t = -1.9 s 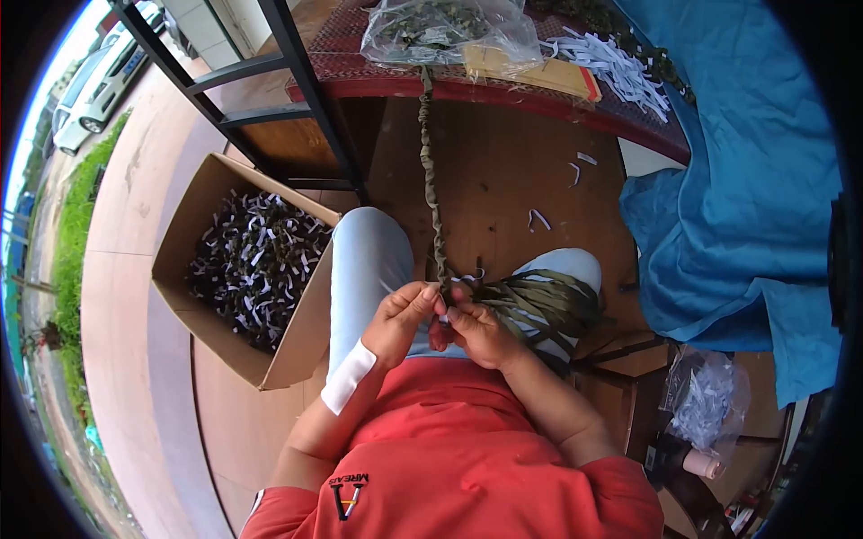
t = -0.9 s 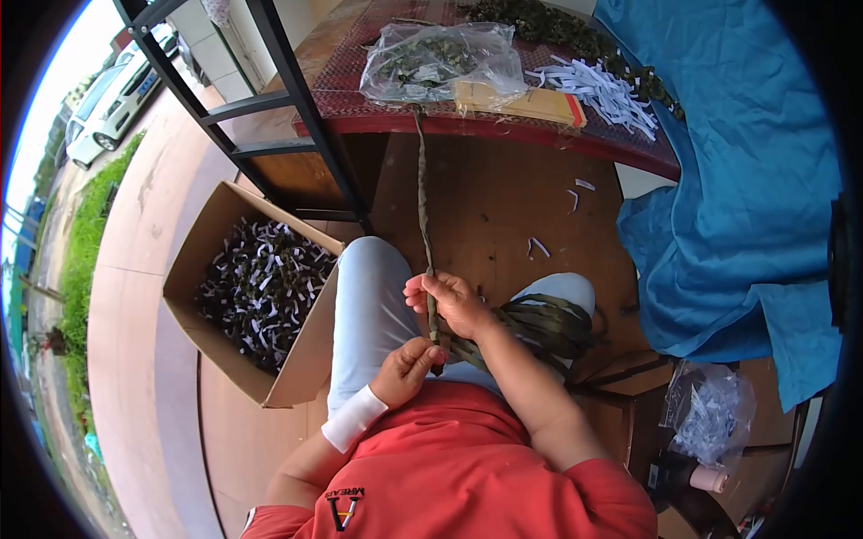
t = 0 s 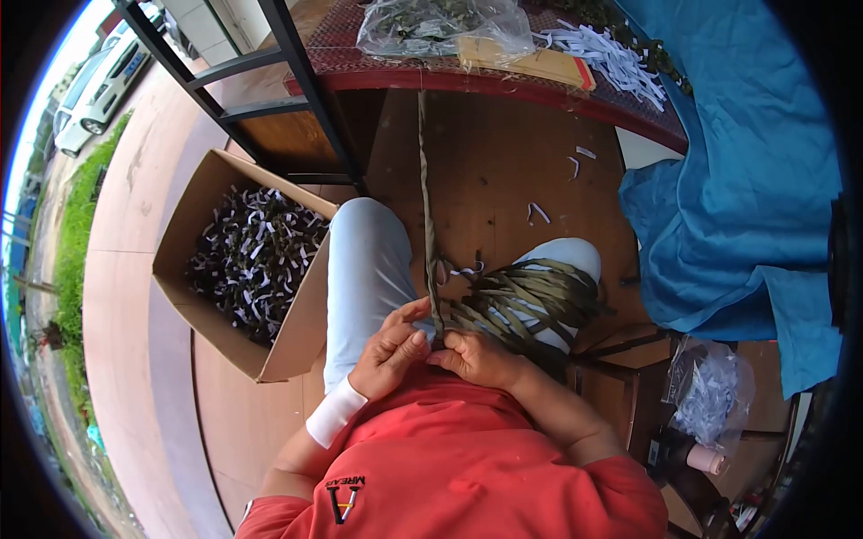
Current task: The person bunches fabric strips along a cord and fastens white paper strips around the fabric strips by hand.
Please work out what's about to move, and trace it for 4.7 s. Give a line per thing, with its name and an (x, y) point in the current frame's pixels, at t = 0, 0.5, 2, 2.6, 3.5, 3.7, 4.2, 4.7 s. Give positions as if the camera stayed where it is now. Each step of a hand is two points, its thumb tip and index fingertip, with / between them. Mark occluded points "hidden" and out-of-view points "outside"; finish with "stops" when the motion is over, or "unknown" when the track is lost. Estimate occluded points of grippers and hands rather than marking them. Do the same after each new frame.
olive fabric strip: (430, 256) (423, 261) (448, 256) (474, 228) (424, 202) (421, 185) (410, 127) hidden
white paper strip: hidden hidden (464, 205) (460, 210) (411, 202) (402, 188) (370, 144) hidden
thin metal wire cord: (421, 81) (423, 99) (441, 132) (436, 131) (417, 127) (425, 128) (419, 134) (419, 134)
bundle of olive fabric strips: (533, 303) (533, 303) (533, 303) (533, 303) (533, 303) (533, 303) (533, 303) (525, 287)
left hand: (421, 335)/(429, 346) (429, 332)/(434, 336) (417, 257)/(422, 271) (443, 231)/(444, 250) (395, 200)/(398, 191) (404, 185)/(407, 177) (385, 212)/(393, 200) (411, 257)/(413, 241)
right hand: (431, 359)/(429, 346) (425, 286)/(421, 292) (468, 219)/(456, 234) (473, 212)/(481, 213) (423, 188)/(425, 185) (447, 192)/(441, 191) (396, 81)/(386, 84) (336, 329)/(290, 282)

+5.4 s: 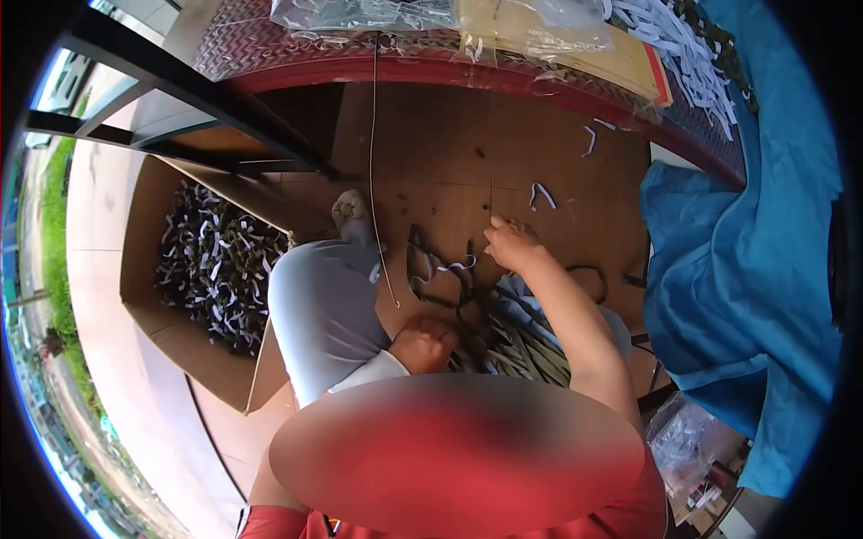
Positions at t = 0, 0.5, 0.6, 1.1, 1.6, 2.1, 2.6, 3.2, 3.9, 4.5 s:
olive fabric strip: (415, 267) (415, 267) (415, 267) (441, 291) (436, 344) (426, 330) (429, 319) (426, 309) (417, 294) (419, 290)
white paper strip: (461, 264) (458, 259) (457, 263) (453, 291) (441, 373) (408, 351) (409, 324) (414, 304) (435, 294) (442, 291)
bundle of olive fabric strips: (512, 348) (519, 366) (521, 371) (529, 395) (520, 377) stops
left hand: (446, 353)/(450, 343) (447, 325)/(453, 316) (447, 328)/(452, 317) (433, 282)/(444, 275) (437, 404)/(446, 396) (408, 388)/(410, 379) (404, 366)/(411, 358) (404, 348)/(412, 334) (396, 311)/(414, 306) (394, 309)/(413, 303)
right hand: (489, 250)/(491, 242) (446, 284)/(446, 262) (442, 282)/(443, 263) (485, 374)/(468, 341) (444, 401)/(440, 390) (414, 380)/(410, 369) (416, 349)/(412, 346) (413, 342)/(408, 328) (423, 318)/(417, 290) (433, 319)/(423, 292)

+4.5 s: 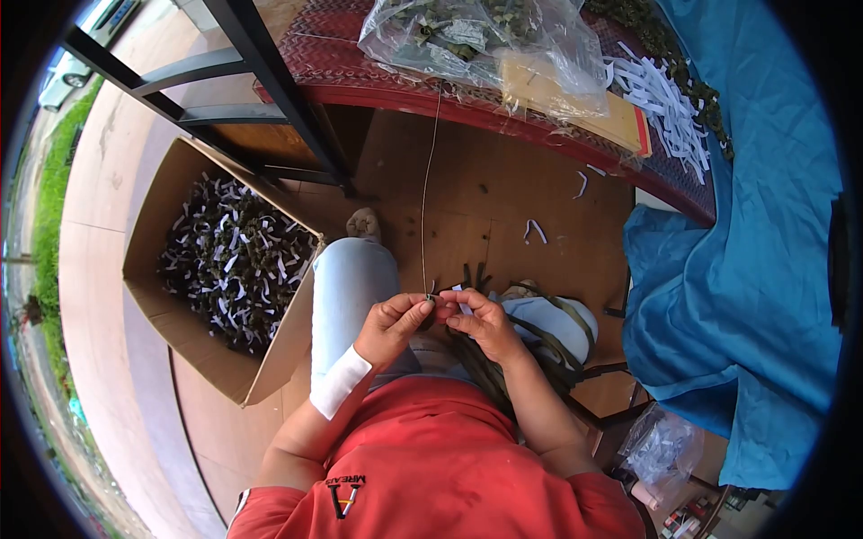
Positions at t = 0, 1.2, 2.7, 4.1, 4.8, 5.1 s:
olive fabric strip: (431, 300) (409, 314) (413, 312) (437, 235) (456, 232) (460, 272)
white paper strip: (461, 296) (503, 278) (547, 390) hidden hidden (521, 427)
thin metal wire cord: (426, 191) (392, 181) (393, 172) hidden hidden hidden
bundle of olive fabric strips: (533, 350) (533, 350) (535, 359) (530, 372) stops
left hand: (425, 306)/(439, 303) (380, 290)/(385, 289) (399, 270)/(413, 269) (411, 260)/(438, 254) (425, 361)/(427, 336) (383, 359)/(407, 364)
right hand: (451, 320)/(444, 298) (490, 297)/(480, 279) (528, 415)/(533, 395) (461, 318)/(436, 325) (509, 270)/(464, 252) (463, 386)/(473, 373)

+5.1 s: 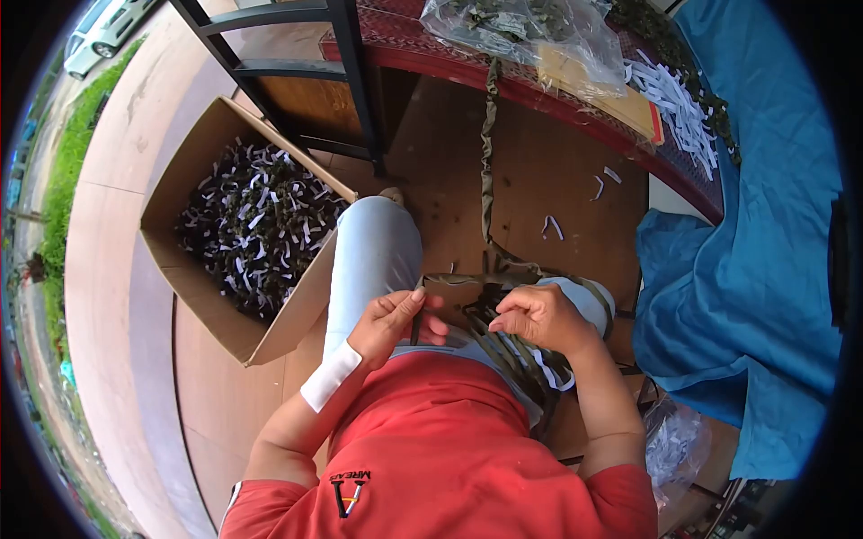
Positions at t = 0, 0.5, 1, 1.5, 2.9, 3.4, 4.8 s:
olive fabric strip: (488, 236) (486, 215) (493, 206) (492, 201) (496, 194) (522, 165) (516, 177)
small olive bead: hidden hidden hidden hidden hidden (512, 54) (510, 257)
left hand: (417, 293)/(438, 303) (435, 299)/(451, 310) (457, 312)/(459, 299) (452, 296)/(451, 290) (479, 16)/(465, 10) (512, 64)/(508, 50) (500, 262)/(511, 248)
right hand: (495, 325)/(503, 316) (479, 320)/(481, 305) (471, 310)/(483, 297) (476, 297)/(473, 285) (542, 248)/(545, 242) (578, 223)/(582, 218) (522, 270)/(536, 253)

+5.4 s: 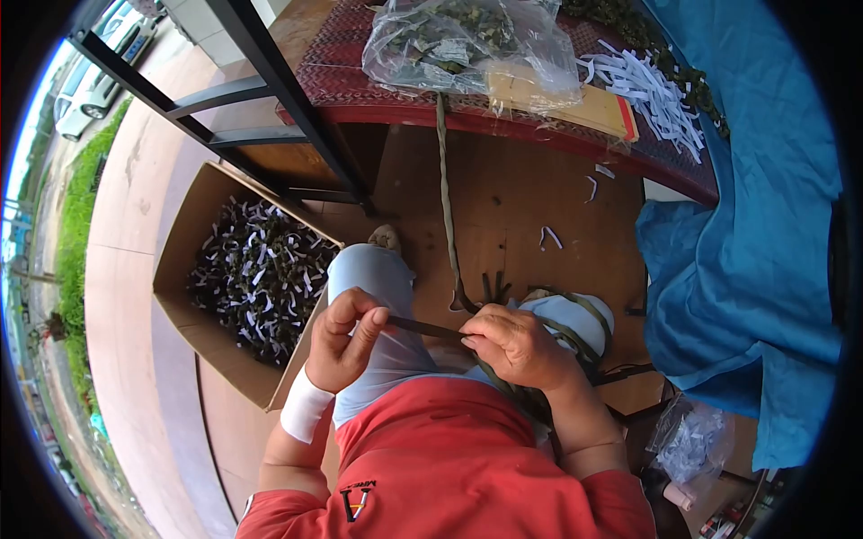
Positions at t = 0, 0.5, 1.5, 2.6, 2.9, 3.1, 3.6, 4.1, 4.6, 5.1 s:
olive fabric strip: (454, 263) (451, 284) (464, 182) (444, 174) (440, 179) (435, 180) (467, 164) (452, 169) stops
white paper strip: hidden hidden hidden hidden hidden hidden hidden hidden (661, 97) (492, 232)
left hand: (378, 316)/(375, 322) (395, 400)/(401, 409) (417, 185)/(425, 182) (452, 218)/(456, 219) (456, 265)/(460, 274) (458, 261)/(463, 268) (487, 249)/(491, 258) (470, 252)/(475, 266) (465, 250)/(475, 260) (478, 248)/(484, 258)
right hand: (472, 344)/(469, 332) (450, 255)/(436, 266) (457, 181)/(451, 190) (452, 256)/(445, 268) (446, 232)/(438, 239) (482, 237)/(471, 234) (667, 148)/(676, 142) (674, 123)/(675, 128) (671, 87)/(668, 79) (498, 277)/(494, 271)

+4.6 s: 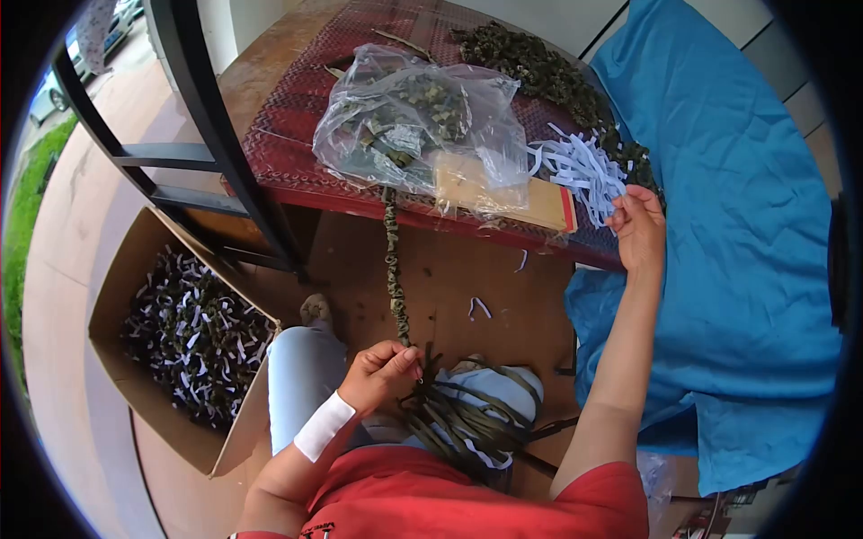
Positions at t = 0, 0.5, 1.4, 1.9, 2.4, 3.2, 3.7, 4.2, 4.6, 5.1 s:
olive fabric strip: (394, 269) (402, 275) (402, 271) (402, 275) (398, 290) (401, 293) (406, 297) (407, 294) (405, 295) (397, 300)
white paper strip: (616, 206) (442, 340) (427, 375) (422, 383) (412, 379) (413, 384) (418, 391) (415, 388) (411, 399) (405, 413)
left hand: (413, 352)/(422, 359) (427, 352)/(432, 361) (415, 342)/(434, 346) (416, 342)/(431, 340) (406, 387)/(395, 380) (402, 377)/(400, 375) (414, 372)/(417, 378) (415, 363)/(424, 370) (411, 383)/(422, 389) (404, 392)/(414, 402)
right hand: (628, 198)/(627, 189) (445, 380)/(443, 376) (439, 377)/(431, 372) (436, 383)/(429, 381) (428, 380)/(426, 381) (429, 395)/(428, 395) (424, 400)/(433, 401) (418, 405)/(423, 400) (418, 409)/(420, 405) (439, 382)/(429, 383)

